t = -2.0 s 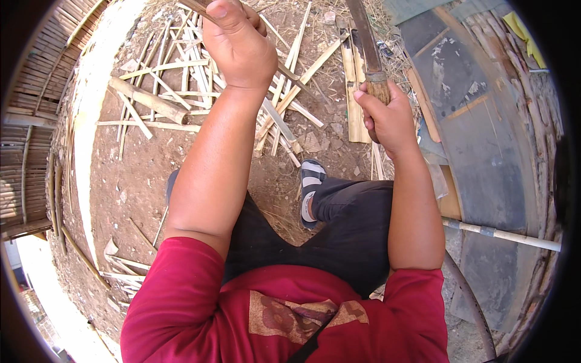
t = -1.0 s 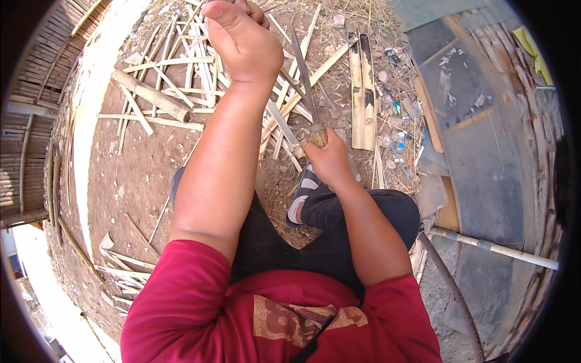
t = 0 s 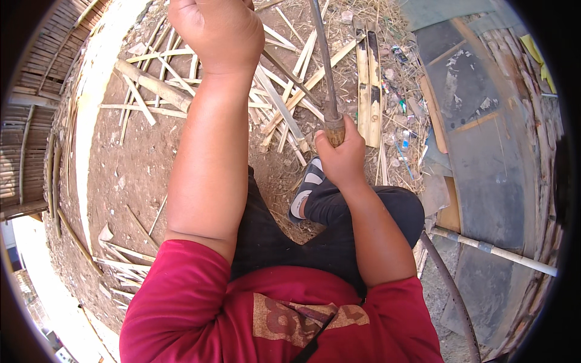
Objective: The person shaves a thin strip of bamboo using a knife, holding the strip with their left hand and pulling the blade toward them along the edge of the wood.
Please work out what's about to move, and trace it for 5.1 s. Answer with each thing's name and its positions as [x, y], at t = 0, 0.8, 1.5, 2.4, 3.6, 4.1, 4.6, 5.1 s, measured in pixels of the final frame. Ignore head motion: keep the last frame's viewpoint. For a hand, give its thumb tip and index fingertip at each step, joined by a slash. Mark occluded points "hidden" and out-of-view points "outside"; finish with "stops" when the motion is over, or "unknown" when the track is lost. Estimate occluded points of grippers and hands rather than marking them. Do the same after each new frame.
long knife with wooden handle: [327, 71] [302, 88] [324, 71] [323, 84] [296, 82] [301, 86] [305, 89] [305, 92]
thin tapered bamboo strip: [270, 57] [262, 48] [265, 60] [265, 51] [259, 52] [269, 59] [267, 57] [256, 57]
left hand: outside outside outside outside outside/[216, 9] outside/[225, 8] outside/[225, 12] outside/[212, 7]
right hand: [316, 136]/[324, 125] [307, 143]/[317, 132] [313, 130]/[322, 121] [316, 134]/[322, 129] [303, 142]/[312, 128] [306, 139]/[314, 129] [308, 141]/[316, 133] [307, 147]/[317, 139]

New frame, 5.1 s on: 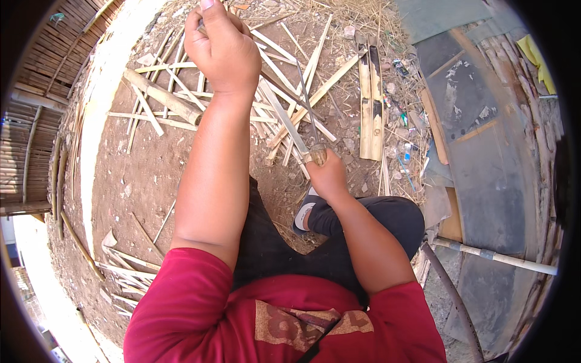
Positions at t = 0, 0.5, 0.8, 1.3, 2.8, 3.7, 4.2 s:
long knife with wooden handle: [309, 107] [304, 108] [328, 96] [325, 89] [312, 107] [325, 97] [315, 110]
thin tapered bamboo strip: [265, 76] [268, 78] [283, 84] [281, 83] [285, 86] [284, 86] [293, 90]
left hand: [205, 1]/[226, 28] [173, 17]/[220, 22] [204, 9]/[236, 24] [215, 1]/[236, 26] [213, 4]/[248, 18] [222, 3]/[245, 21] outside/[264, 15]

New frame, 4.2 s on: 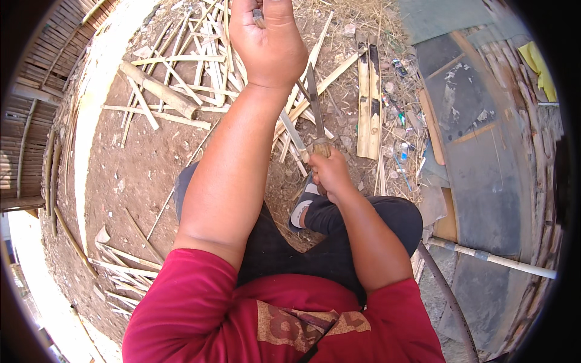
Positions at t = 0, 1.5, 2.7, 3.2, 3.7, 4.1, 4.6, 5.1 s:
long knife with wooden handle: [316, 107] [329, 87] [314, 98] [312, 105] [366, 77] [312, 103] [304, 108] [339, 86]
thin tapered bamboo strip: [300, 85] [286, 71] [279, 73] [283, 75] [291, 84] [286, 82] [285, 83] [283, 78]
left hand: outside/[274, 7] outside outside outside outside outside outside outside
right hand: [312, 157]/[312, 158] [325, 140]/[330, 136] [314, 151]/[321, 144] [313, 155]/[316, 153] [328, 135]/[333, 133] [311, 154]/[314, 151] [313, 153]/[322, 145] [318, 147]/[325, 138]

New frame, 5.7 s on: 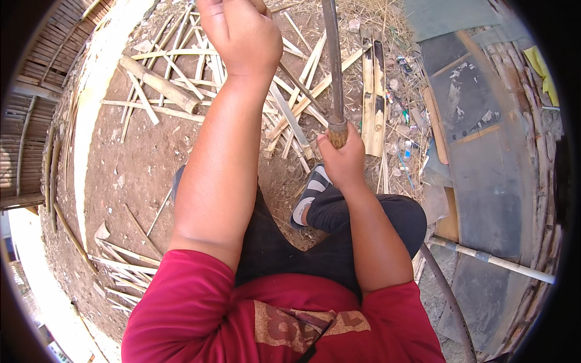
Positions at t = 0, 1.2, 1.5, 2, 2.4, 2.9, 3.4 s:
long knife with wooden handle: [337, 77] [350, 81] [338, 73] [406, 80] [418, 86] [421, 70] [404, 67]
thin tapered bamboo strip: [283, 69] [286, 62] [286, 50] [291, 60] [259, 53] [196, 50] [223, 37]
left hand: outside outside [159, 10]/outside outside unknown
right hand: [318, 140]/[326, 130] [329, 128]/[333, 126] [324, 127]/[327, 120] [375, 111]/[381, 111] [385, 111]/[390, 112] [390, 81]/[391, 84] [383, 52]/[377, 61]

